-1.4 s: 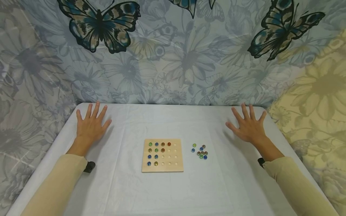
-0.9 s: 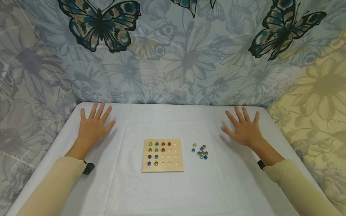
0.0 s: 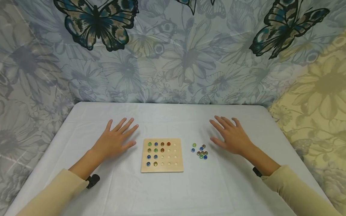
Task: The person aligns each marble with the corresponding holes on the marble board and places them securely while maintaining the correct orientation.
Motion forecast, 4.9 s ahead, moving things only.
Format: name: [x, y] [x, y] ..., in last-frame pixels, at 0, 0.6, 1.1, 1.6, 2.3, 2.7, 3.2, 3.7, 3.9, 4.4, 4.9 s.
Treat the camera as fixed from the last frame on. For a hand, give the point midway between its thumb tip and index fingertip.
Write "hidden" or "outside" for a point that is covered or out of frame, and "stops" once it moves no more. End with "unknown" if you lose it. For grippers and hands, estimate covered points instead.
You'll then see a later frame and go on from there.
amber glass marble: [204, 146] [204, 146] [204, 146] [204, 146] [202, 143] [193, 139] [181, 138] [176, 142] stops
left hand: [141, 134] [148, 150] [150, 152] unknown
right hand: [216, 130] [209, 142] [208, 144] [208, 146] [205, 141] [197, 138] [185, 137] [180, 142] [179, 142] [179, 140] [192, 137]

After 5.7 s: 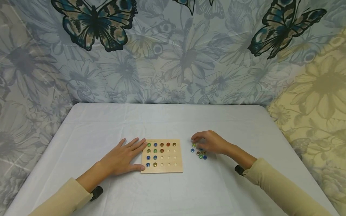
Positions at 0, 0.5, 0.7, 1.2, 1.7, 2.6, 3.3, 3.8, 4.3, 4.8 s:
yellow-green glass marble: [194, 145] [194, 145] [193, 144] [186, 145] [177, 148] [175, 150] stops
right hand: [198, 144] [197, 144] [197, 144] [189, 143] [182, 148] [178, 148] [197, 144] [204, 147] [205, 148] [201, 147]

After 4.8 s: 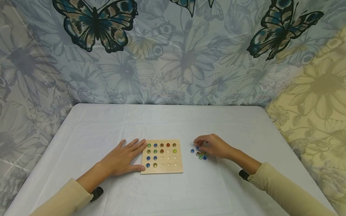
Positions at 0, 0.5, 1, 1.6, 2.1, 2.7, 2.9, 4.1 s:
blue glass marble: [197, 148] [191, 146] [184, 150] [179, 153] [176, 156] stops
right hand: [201, 147] [195, 146] [188, 150] [183, 153] [179, 156] [189, 148] [197, 148] [210, 153]

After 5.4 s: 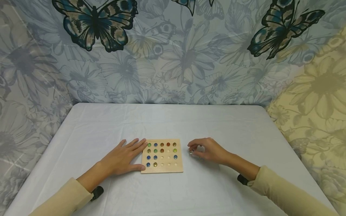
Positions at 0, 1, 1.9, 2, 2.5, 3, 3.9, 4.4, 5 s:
amber glass marble: [191, 152] [177, 163] stops
dark blue glass marble: hidden hidden hidden hidden hidden hidden [205, 156] [202, 154] [189, 154]
right hand: [195, 152] [181, 163] [188, 158] [192, 157] [202, 156] [207, 155] [208, 157] [205, 154] [193, 155]

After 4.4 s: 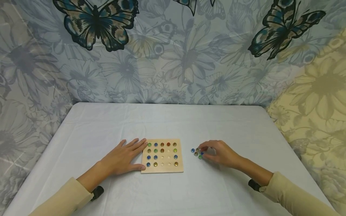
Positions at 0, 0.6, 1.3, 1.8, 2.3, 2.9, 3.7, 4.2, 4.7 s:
dark blue glass marble: [202, 154] [189, 154] [175, 159] [169, 163] stops
right hand: [206, 154] [193, 155] [178, 159] [172, 163] [173, 162] [192, 148] [201, 149] [201, 148] [196, 146]

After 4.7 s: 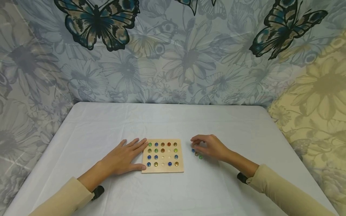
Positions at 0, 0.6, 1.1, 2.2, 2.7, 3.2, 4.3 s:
amber glass marble: [193, 146] [181, 151] [169, 158] [163, 163] stops
right hand: [197, 146] [185, 150] [172, 157] [165, 163] [178, 153] [198, 151] [204, 155]

